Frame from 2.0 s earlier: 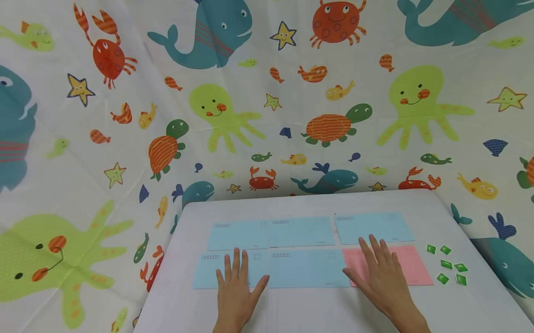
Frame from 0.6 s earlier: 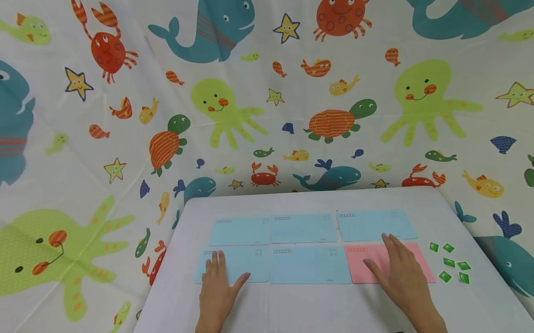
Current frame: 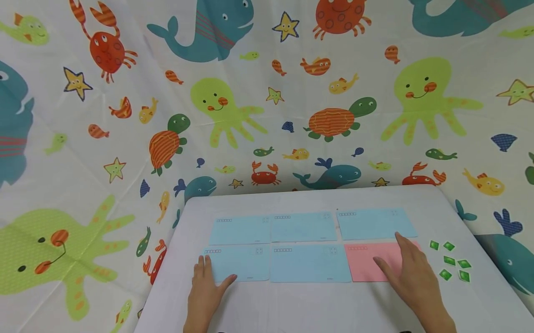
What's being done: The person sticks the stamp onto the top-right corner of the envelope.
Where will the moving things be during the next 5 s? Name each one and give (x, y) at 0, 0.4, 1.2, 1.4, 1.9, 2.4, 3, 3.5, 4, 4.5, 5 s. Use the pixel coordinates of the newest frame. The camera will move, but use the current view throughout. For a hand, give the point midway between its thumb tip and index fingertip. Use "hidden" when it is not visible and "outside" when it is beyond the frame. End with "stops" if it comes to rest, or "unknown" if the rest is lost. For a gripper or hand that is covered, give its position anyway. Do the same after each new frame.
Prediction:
left hand: (214, 269) (207, 272) (203, 274) (203, 274) (202, 275) stops
right hand: (383, 248) (392, 249) (409, 252) (413, 252) (420, 255) (432, 258) (447, 259) (456, 261) (457, 267) (451, 273) (447, 275)

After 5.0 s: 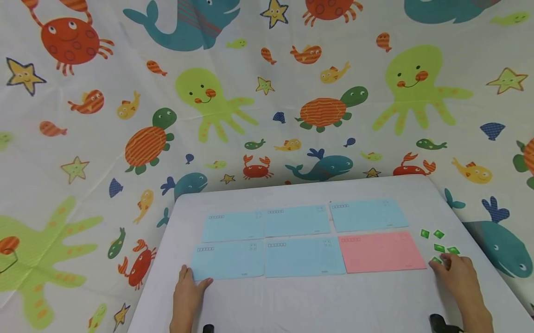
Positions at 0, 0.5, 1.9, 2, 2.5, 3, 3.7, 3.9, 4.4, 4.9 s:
small green stamp: (436, 261) (437, 261) (430, 261) (430, 260) (430, 261) (429, 259) (421, 250) (415, 243) (408, 232) (403, 228)
right hand: (437, 264) (435, 264) (435, 260) (436, 259) (436, 261) (436, 259) (427, 249) (422, 244) (412, 232) (407, 228)

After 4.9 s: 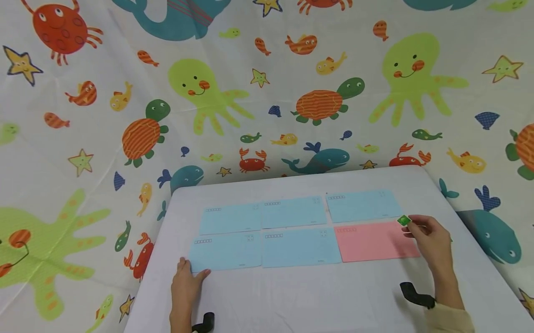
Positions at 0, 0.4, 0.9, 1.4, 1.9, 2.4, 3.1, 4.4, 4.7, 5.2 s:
small green stamp: (404, 220) (400, 219) (390, 216) (379, 213) (369, 211) (358, 210) (341, 211) (306, 217) (298, 218) (285, 221)
right hand: (407, 220) (403, 219) (392, 215) (382, 212) (371, 210) (360, 209) (341, 209) (304, 214) (296, 217) (283, 218)

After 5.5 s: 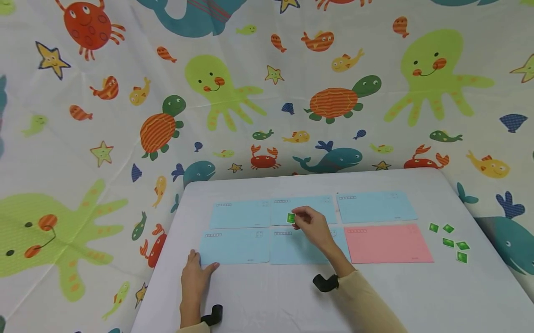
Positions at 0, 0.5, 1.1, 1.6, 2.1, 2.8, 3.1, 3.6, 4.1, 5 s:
small green stamp: (291, 218) (282, 219) (269, 221) (264, 222) (260, 227) (256, 231) stops
right hand: (288, 216) (280, 218) (267, 220) (262, 221) (258, 225) (253, 229) (251, 230) (250, 230) (248, 232) (246, 233)

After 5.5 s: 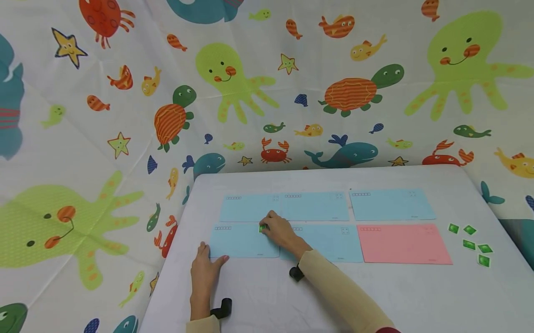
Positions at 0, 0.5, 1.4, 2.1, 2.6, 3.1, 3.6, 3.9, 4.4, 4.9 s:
right hand: (256, 230) (255, 230) (256, 229) (257, 230) (260, 225) (265, 223) (271, 226) (273, 224) (280, 222) (288, 221)

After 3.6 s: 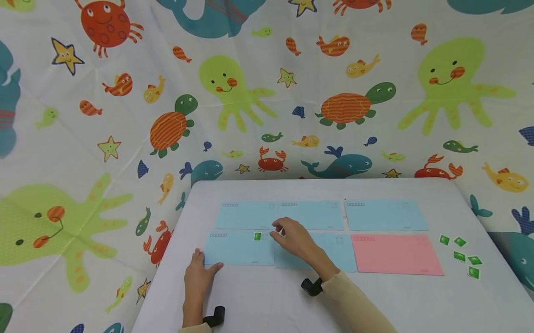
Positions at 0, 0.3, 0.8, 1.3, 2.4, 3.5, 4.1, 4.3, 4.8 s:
right hand: (267, 232) (269, 231) (276, 228) (284, 227) (303, 228) (343, 232) (361, 233) (366, 233) (382, 232)

